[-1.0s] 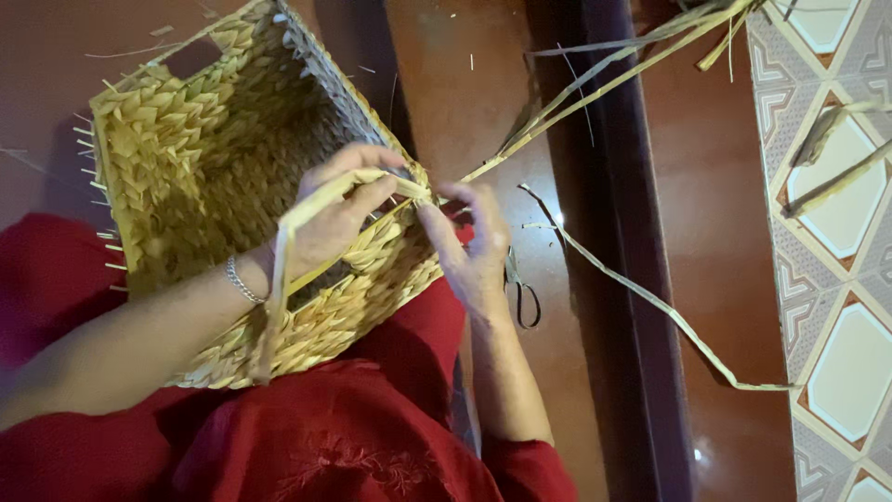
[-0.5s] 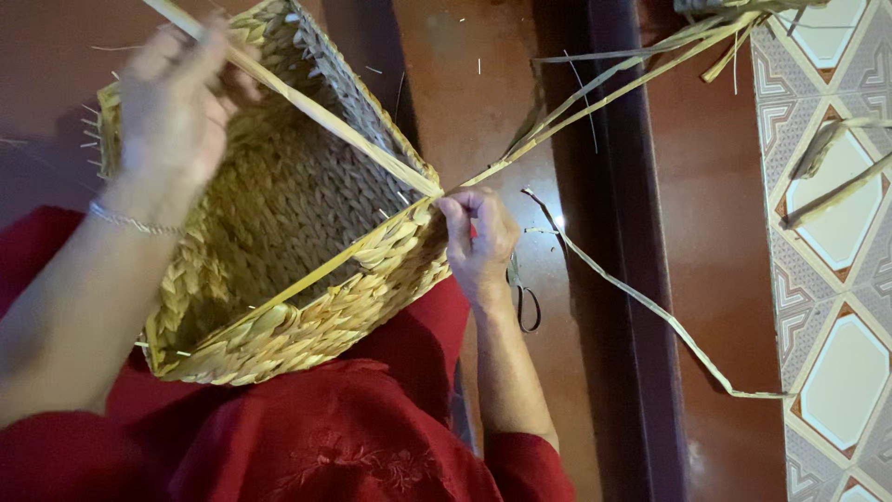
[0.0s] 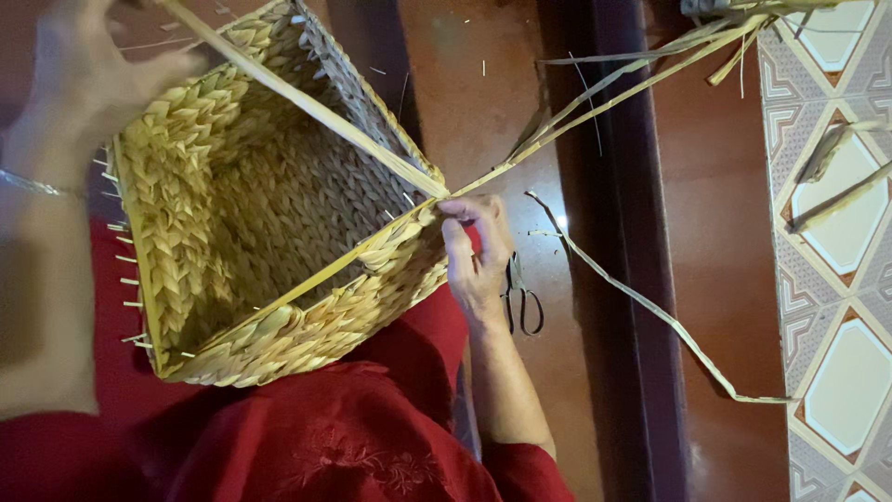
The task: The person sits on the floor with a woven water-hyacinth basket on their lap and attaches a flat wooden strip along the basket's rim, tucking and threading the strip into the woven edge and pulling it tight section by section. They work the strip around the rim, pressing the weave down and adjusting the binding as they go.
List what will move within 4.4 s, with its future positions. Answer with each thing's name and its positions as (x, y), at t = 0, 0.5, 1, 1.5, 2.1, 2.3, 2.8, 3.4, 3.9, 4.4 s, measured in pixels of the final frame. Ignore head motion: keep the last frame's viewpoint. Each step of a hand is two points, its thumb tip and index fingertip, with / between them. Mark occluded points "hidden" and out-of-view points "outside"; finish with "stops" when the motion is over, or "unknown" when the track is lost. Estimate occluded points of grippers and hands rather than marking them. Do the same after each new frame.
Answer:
flat pale binding strip: (286, 89) (285, 76) (405, 90) (429, 71) (440, 73) (445, 68) (459, 80) (429, 234) (433, 284) (439, 304)
left hand: (191, 38)/outside (287, 78)/(319, 95) (421, 165)/(423, 150) (429, 182)/(428, 155) (436, 197)/(435, 167) (437, 195)/(437, 168) (428, 202)/(431, 181) (421, 218)/(432, 182) (412, 223)/(434, 192) (409, 228)/(416, 212)
right hand: (448, 217)/(448, 211) (430, 211)/(449, 212) (428, 213)/(451, 219) (430, 214)/(450, 219) (429, 215)/(448, 217) (429, 217)/(443, 210) (428, 232)/(438, 229) (468, 364)/(465, 355) (459, 392)/(454, 378) (453, 393)/(452, 377)

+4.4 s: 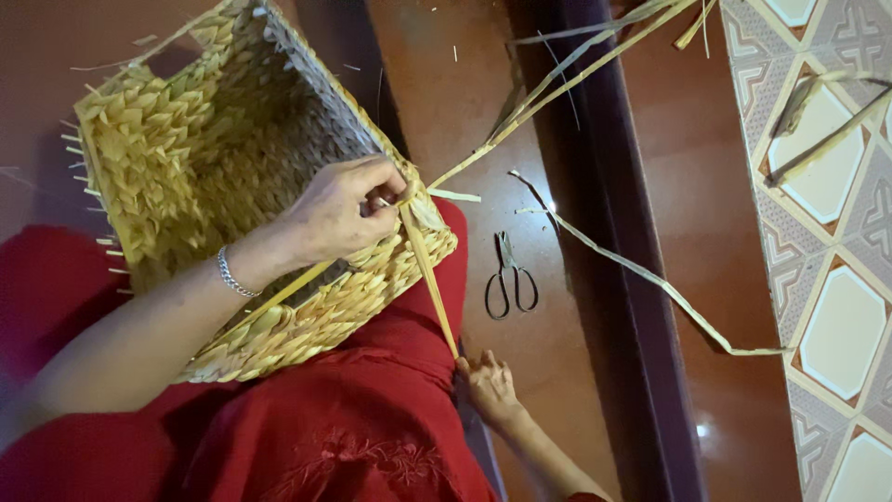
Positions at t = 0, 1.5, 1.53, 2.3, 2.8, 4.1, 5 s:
flat pale binding strip: (432, 283) (416, 288) (417, 288) (433, 310) (306, 245) (349, 67) (342, 84)
left hand: (393, 205)/(398, 190) (407, 211)/(410, 185) (409, 213)/(417, 184) (396, 236)/(400, 204) (349, 153)/(357, 163) (360, 142)/(362, 134) (405, 193)/(404, 161)
right hand: (456, 372)/(453, 356) (408, 261)/(412, 275) (408, 261)/(413, 275) (441, 304)/(442, 310) (409, 196)/(409, 167) (408, 199)/(417, 204) (399, 207)/(413, 202)

